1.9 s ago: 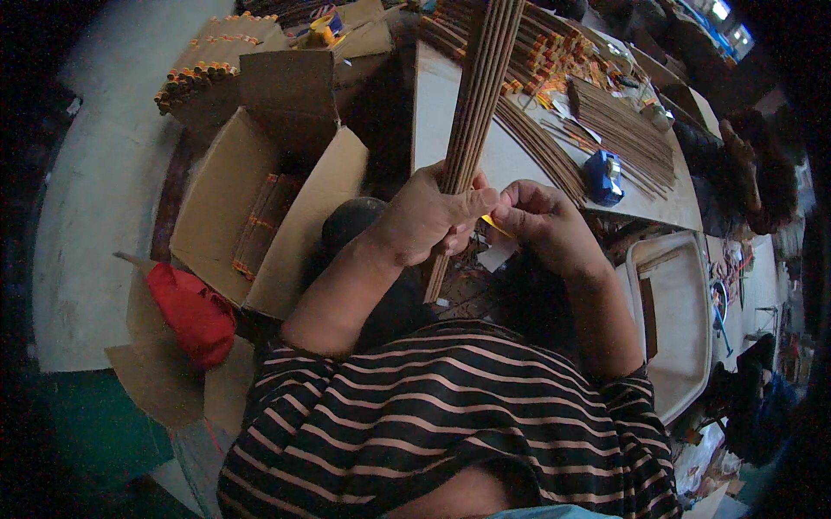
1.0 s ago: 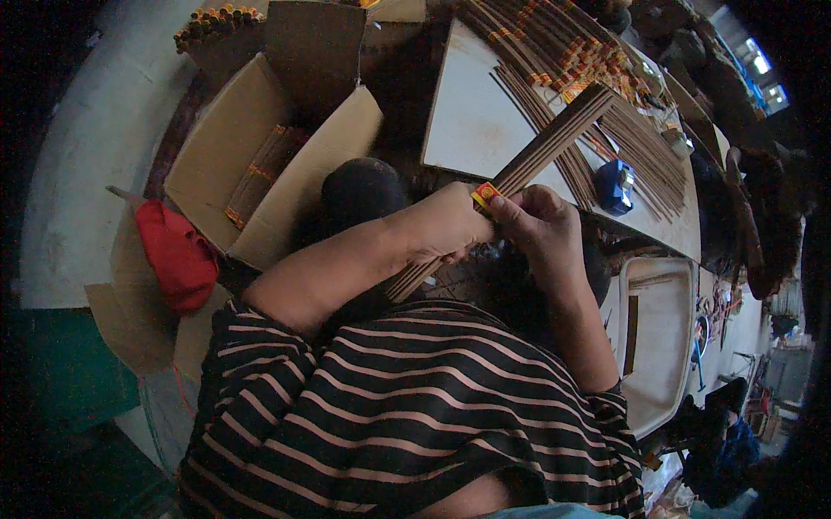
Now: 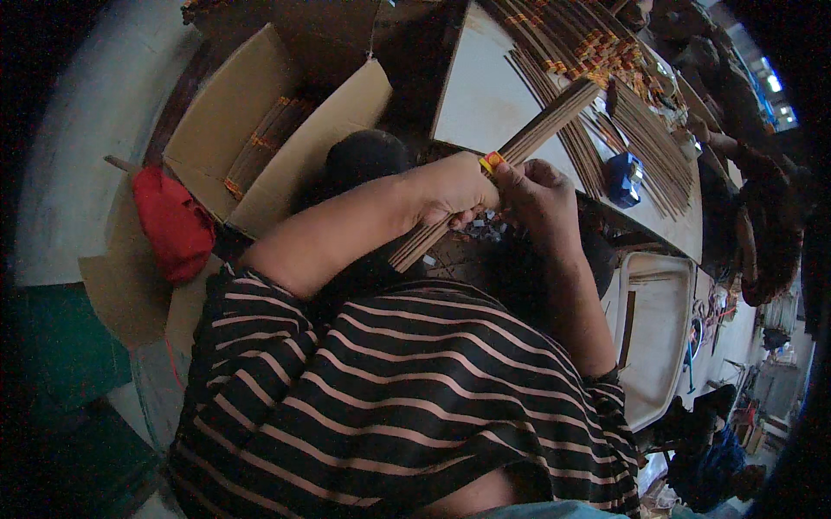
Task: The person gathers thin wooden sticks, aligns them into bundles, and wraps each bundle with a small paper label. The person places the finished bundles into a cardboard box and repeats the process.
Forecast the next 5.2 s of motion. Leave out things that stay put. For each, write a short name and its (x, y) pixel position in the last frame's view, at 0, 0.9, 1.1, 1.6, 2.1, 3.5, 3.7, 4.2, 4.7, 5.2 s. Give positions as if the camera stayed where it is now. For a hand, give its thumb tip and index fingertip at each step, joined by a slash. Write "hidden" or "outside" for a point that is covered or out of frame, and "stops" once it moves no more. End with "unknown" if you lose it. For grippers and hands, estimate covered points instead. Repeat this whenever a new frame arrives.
bundle of thin brown sticks: (491, 169) (489, 199) (487, 209) (501, 222) (510, 223) (508, 221) (513, 226) (522, 237) (528, 243) (532, 227)
red and yellow paper label: (491, 163) (484, 199) (483, 207) (496, 221) (508, 222) (509, 225) (512, 229) (517, 244) (521, 250) (509, 218)
left hand: (495, 207)/(497, 201) (482, 240)/(488, 235) (490, 247)/(490, 239) (511, 261)/(508, 255) (504, 204)/(510, 245) (504, 211)/(508, 217) (505, 211)/(507, 242) (510, 229)/(508, 189) (517, 232)/(500, 278) (524, 222)/(507, 248)
right hand: (501, 166)/(507, 179) (497, 201)/(503, 213) (493, 212)/(501, 222) (504, 225)/(510, 225) (508, 227)/(513, 226) (513, 232)/(499, 233) (513, 240)/(496, 228) (522, 249)/(514, 226) (519, 262)/(522, 232) (525, 232)/(528, 216)

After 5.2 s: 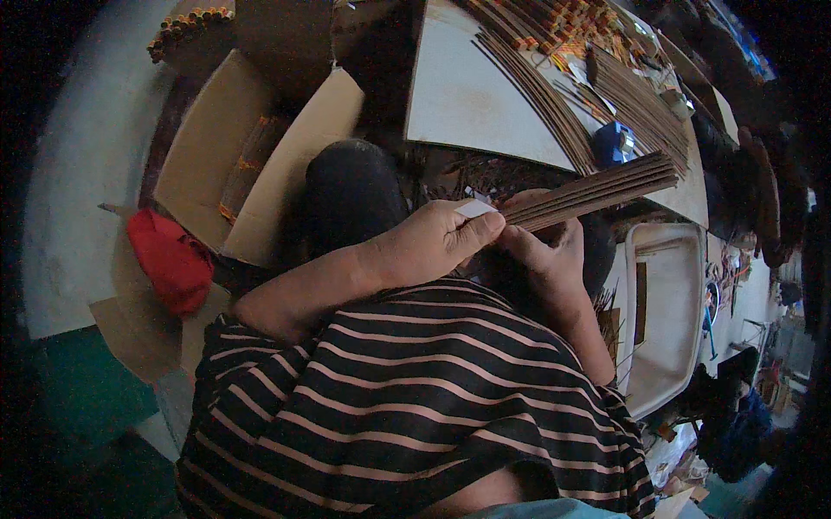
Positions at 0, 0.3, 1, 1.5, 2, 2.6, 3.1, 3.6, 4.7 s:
bundle of thin brown sticks: (512, 221) (510, 216) (512, 216) (504, 205) (499, 186) (498, 184) (503, 191) (505, 197) (540, 182)
red and yellow paper label: (486, 214) (489, 216) (497, 232) (494, 223) (493, 201) (495, 187) (493, 199) (498, 204) (509, 194)
left hand: (500, 218)/(488, 245) (497, 218)/(497, 208) (495, 236)/(505, 184) (475, 227)/(496, 173) (473, 197)/(484, 158) (476, 194)/(483, 156) (487, 221)/(487, 177) (498, 209)/(498, 225) (518, 201)/(515, 205)
right hand: (504, 227)/(507, 209) (500, 226)/(504, 213) (505, 220)/(507, 213) (505, 205)/(507, 198) (501, 194)/(501, 186) (492, 197)/(499, 179) (502, 207)/(511, 177) (504, 218)/(511, 185) (575, 127)/(573, 147)

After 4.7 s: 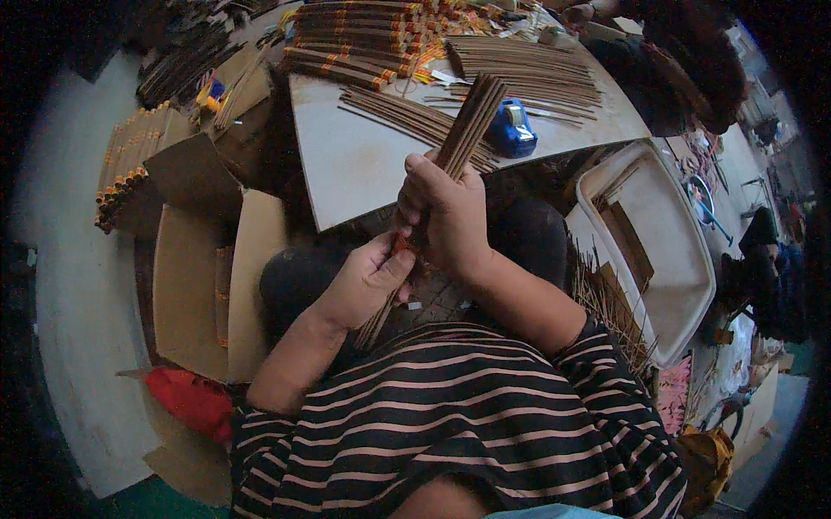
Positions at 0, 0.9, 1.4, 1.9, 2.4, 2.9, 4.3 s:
bundle of thin brown sticks: (418, 223) (500, 86) (504, 91) (504, 91) (497, 85) (454, 149) (423, 192)
red and yellow paper label: (405, 245) (503, 78) (509, 82) (508, 83) (499, 80) (454, 148) (423, 195)
piece of clear tape: hidden hidden hidden hidden (519, 178) (468, 167) (435, 194)
left hand: (411, 249)/(419, 249) (509, 77)/(512, 93) (516, 84)/(516, 99) (515, 84)/(514, 98) (504, 77)/(507, 93) (455, 149)/(469, 166) (439, 206)/(448, 208)
right hand: (413, 159)/(426, 177) (526, 137)/(532, 148) (537, 141)/(539, 146) (531, 156)/(532, 165) (526, 178)/(525, 184) (487, 159)/(491, 171) (437, 202)/(449, 197)

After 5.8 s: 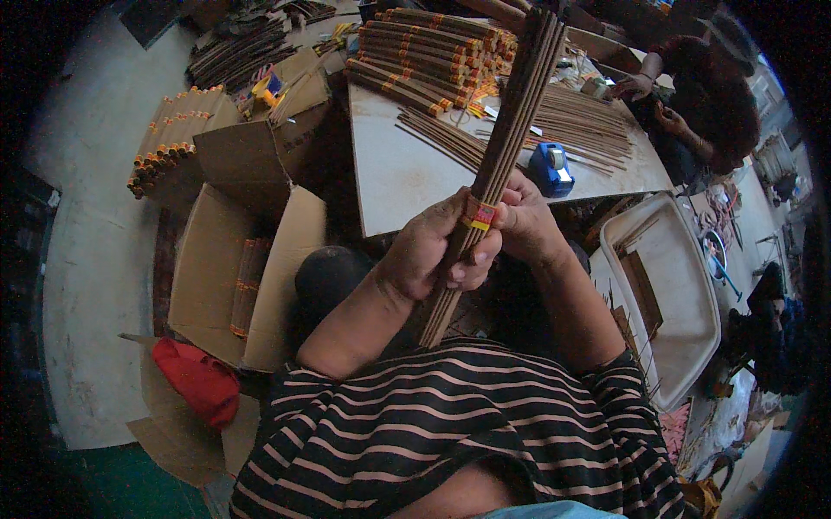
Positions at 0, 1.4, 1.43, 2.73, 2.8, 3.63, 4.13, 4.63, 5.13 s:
bundle of thin brown sticks: (483, 201) (398, 127) (399, 131) (425, 194) (433, 185) (413, 139) (445, 172) (404, 334) (428, 363)
red and yellow paper label: (478, 214) hidden hidden hidden hidden hidden hidden (379, 368) hidden
left hand: (457, 186)/(507, 210) (407, 55)/(396, 65) (394, 50)/(387, 63) (402, 81)/(406, 60) (395, 83)/(398, 61) (442, 83)/(435, 81) (487, 162)/(460, 89) (486, 290)/(479, 281) (489, 314)/(486, 318)
right hand: (499, 214)/(478, 187) (386, 158)/(391, 137) (384, 163)/(392, 146) (405, 205)/(405, 195) (405, 201)/(406, 190) (388, 149)/(393, 121) (472, 142)/(494, 109) (506, 262)/(484, 198) (487, 299)/(480, 284)

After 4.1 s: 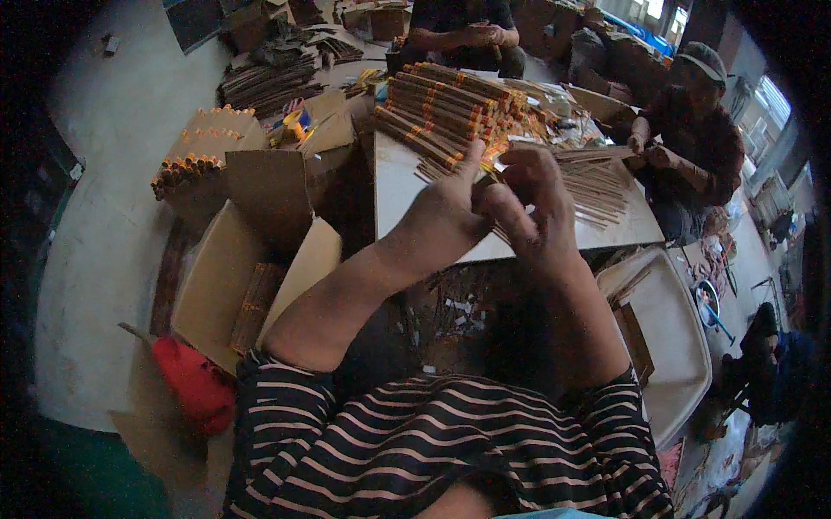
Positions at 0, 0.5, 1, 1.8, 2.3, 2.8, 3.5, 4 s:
bundle of thin brown sticks: (465, 214) (417, 348) (436, 375) (416, 310) (408, 291) (408, 292) (409, 293) (409, 301)
red and yellow paper label: hidden hidden hidden hidden hidden (506, 158) (525, 178) (525, 166)
left hand: (499, 208)/(482, 148) (490, 314)/(485, 308) (492, 333)/(489, 340) (451, 297)/(442, 297) (437, 279)/(433, 283) (436, 280)/(433, 281) (437, 282)/(433, 283) (437, 287)/(434, 287)
right hand: (490, 190)/(507, 165) (509, 286)/(494, 236) (491, 322)/(485, 309) (492, 184)/(490, 181) (494, 180)/(503, 175) (512, 163)/(522, 160) (533, 177)/(545, 181) (522, 159)/(535, 178)

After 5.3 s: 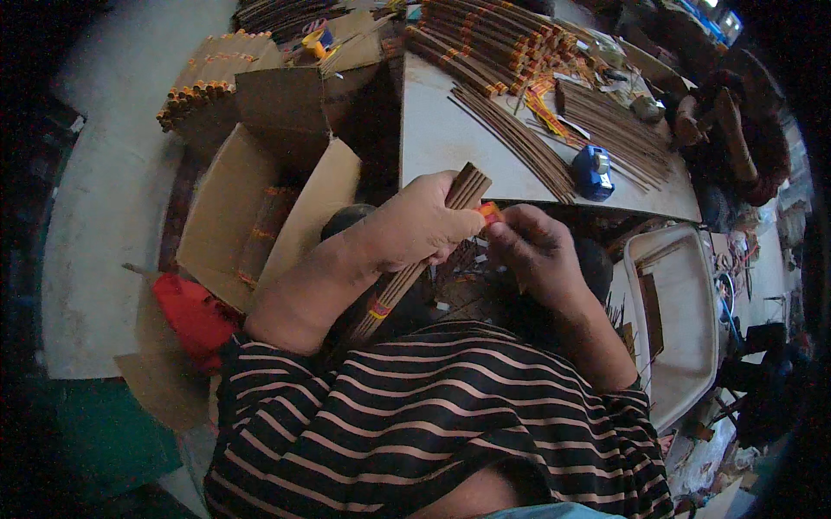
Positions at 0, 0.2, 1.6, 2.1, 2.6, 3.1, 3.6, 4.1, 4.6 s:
bundle of thin brown sticks: (409, 270) (417, 293) (447, 301) (447, 301) (449, 300) (450, 302) (474, 284) (487, 295) (482, 307)
red and yellow paper label: (378, 309) (382, 336) hidden hidden hidden hidden hidden hidden hidden
red and yellow paper label: (488, 214) (495, 231) (503, 248) (501, 249) (502, 249) (502, 251) (510, 247) (521, 259) (523, 267)
left hand: (480, 222)/(471, 216) (489, 260)/(480, 247) (491, 235)/(499, 269) (487, 232)/(497, 270) (490, 230)/(500, 272) (491, 233)/(501, 270) (502, 241)/(502, 233) (514, 256)/(508, 218) (514, 260)/(506, 242)
right hand: (498, 226)/(494, 220) (507, 238)/(502, 247) (499, 249)/(508, 269) (501, 255)/(512, 266) (505, 253)/(513, 268) (502, 257)/(514, 258) (505, 256)/(513, 256) (519, 270)/(505, 253) (521, 283)/(513, 260)

